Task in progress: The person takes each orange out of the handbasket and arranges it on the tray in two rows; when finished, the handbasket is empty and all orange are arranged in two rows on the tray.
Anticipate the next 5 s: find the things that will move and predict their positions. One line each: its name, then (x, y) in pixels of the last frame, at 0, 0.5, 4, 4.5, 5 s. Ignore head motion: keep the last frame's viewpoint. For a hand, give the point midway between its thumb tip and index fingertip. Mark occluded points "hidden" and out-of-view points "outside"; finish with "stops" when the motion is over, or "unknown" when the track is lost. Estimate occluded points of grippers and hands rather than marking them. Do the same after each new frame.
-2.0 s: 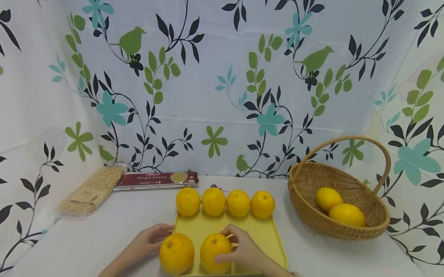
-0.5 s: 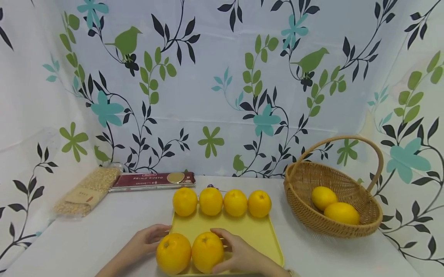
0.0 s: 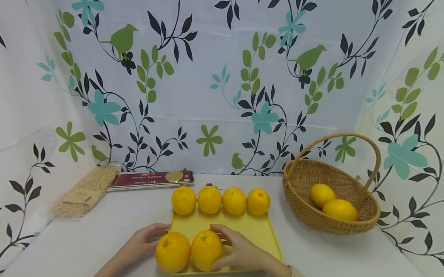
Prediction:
orange: (323, 195) (323, 195) (315, 181) (323, 180) (334, 180)
right hand: (207, 241) (232, 220) (312, 178) unknown

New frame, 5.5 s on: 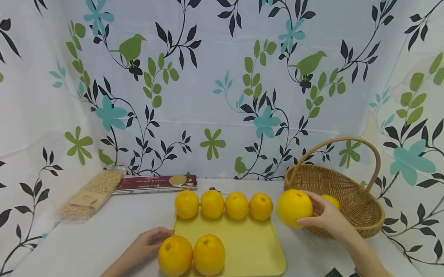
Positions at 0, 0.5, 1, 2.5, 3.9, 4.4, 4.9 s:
orange: (294, 209) (254, 243) (245, 254) (241, 252) stops
orange: (330, 203) (330, 203) (330, 203) (330, 203) (328, 205) (328, 194) (327, 188)
right hand: (292, 204) (252, 235) (242, 246) (295, 175) (325, 202) (323, 191) (325, 184)

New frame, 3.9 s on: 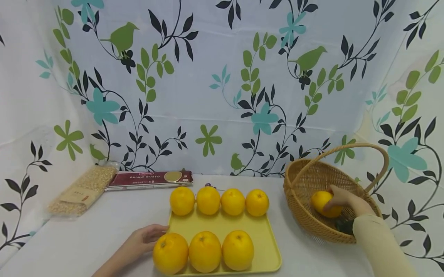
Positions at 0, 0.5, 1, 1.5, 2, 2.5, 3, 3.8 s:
orange: (325, 203) (325, 192) (325, 186) (327, 184) (295, 212) (278, 234) (271, 246) (268, 250)
right hand: (321, 200) (320, 189) (322, 182) (323, 179) (291, 207) (275, 228) (268, 237) (264, 242)

